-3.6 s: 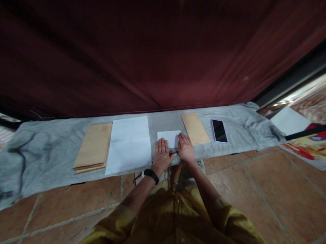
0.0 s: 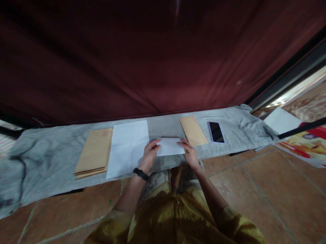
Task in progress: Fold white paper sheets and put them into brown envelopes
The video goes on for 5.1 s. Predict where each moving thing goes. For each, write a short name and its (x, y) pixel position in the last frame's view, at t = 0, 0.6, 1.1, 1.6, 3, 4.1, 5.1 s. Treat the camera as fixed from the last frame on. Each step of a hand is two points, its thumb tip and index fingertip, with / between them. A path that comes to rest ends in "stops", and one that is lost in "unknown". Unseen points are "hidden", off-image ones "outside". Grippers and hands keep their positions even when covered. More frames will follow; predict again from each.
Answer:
left hand: (161, 146)/(160, 142) (160, 147)/(162, 142) (171, 149)/(169, 142) (169, 150)/(162, 141) (161, 153)/(160, 147) (158, 147)/(164, 147) (170, 159)/(171, 152)
right hand: (184, 148)/(178, 144) (167, 152)/(165, 144) (171, 152)/(169, 143) (172, 151)/(173, 142) (179, 152)/(181, 143) (182, 145)/(182, 140) (181, 147)/(180, 143)

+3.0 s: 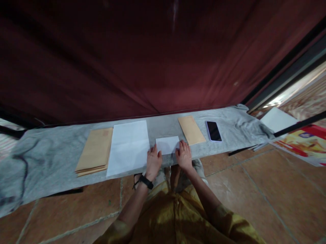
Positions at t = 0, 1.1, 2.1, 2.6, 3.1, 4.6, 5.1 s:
left hand: (160, 152)/(159, 146) (157, 145)/(162, 145) (168, 157)/(170, 151) (171, 162)/(172, 153) (169, 160)/(168, 150) (169, 150)/(165, 141) (169, 150)/(167, 141)
right hand: (178, 150)/(180, 142) (181, 144)/(181, 138) stops

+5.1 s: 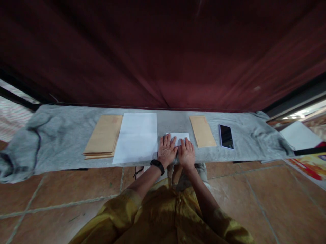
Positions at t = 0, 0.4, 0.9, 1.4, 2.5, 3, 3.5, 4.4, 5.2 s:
brown envelope: (104, 134) (104, 134) (104, 134) (104, 134) (106, 134) (88, 130) (123, 136) (133, 143) (137, 141)
left hand: (176, 148)/(175, 138) (170, 149)/(168, 139) (175, 159)/(171, 146) (172, 163)/(170, 151) (103, 146)/(89, 144) (77, 139)/(67, 146) (127, 143)/(120, 149) (149, 154)/(146, 156) (171, 159)/(174, 147)
right hand: (180, 148)/(181, 140) (184, 148)/(184, 140) (184, 148)/(184, 140) (169, 146)/(167, 139) (168, 147)/(167, 138) (168, 147)/(167, 139) (168, 146)/(167, 139) (168, 146)/(167, 138) (173, 147)/(169, 139)

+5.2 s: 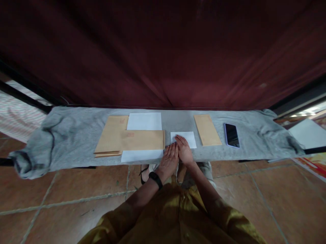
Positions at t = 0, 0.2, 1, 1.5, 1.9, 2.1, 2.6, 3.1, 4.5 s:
left hand: (176, 158)/(180, 146) (178, 158)/(178, 146) (181, 155)/(180, 146) (185, 145)/(182, 135) (182, 146)/(176, 136) (182, 147)/(176, 136) (176, 148)/(175, 137) (180, 148)/(175, 137) (158, 151)/(157, 133)
right hand: (178, 145)/(174, 138) (179, 145)/(175, 138) (192, 147)/(189, 140) (191, 147)/(188, 139) (191, 147)/(188, 139) (191, 147)/(189, 139) (177, 143)/(174, 137) (183, 142)/(181, 136) (181, 145)/(185, 136)

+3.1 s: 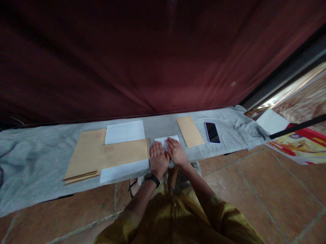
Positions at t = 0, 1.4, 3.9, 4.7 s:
brown envelope: (124, 153) (125, 153) (125, 153) (129, 158)
left hand: (166, 154)/(160, 144) (143, 162)/(140, 142) (140, 165)/(140, 141) (139, 166)/(147, 149)
right hand: (168, 148)/(166, 142) (167, 151)/(170, 141) (142, 147)/(142, 148) unknown

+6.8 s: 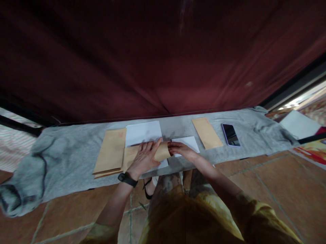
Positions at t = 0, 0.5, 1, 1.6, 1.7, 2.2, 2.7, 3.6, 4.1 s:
folded white paper sheet: (185, 146) (184, 146) (184, 146) (188, 148) (188, 149) (183, 150) (177, 149) hidden hidden
brown envelope: (146, 155) (148, 154) (148, 156) (148, 156) (148, 155) (147, 156) (148, 155) (152, 154) (154, 151)
left hand: (159, 161)/(162, 139) (159, 162)/(160, 141) (159, 161)/(160, 140) (160, 161)/(160, 141) (160, 161)/(160, 140) (160, 161)/(159, 141) (160, 161)/(160, 141) (163, 162)/(166, 142) (166, 159)/(170, 140)
right hand: (170, 145)/(168, 143) (191, 149)/(193, 143) (190, 146)/(195, 139) (196, 150)/(195, 148) (197, 150)/(195, 148) (189, 147)/(188, 147) (187, 148)/(184, 149) (172, 150)/(171, 151) (176, 150)/(178, 145)

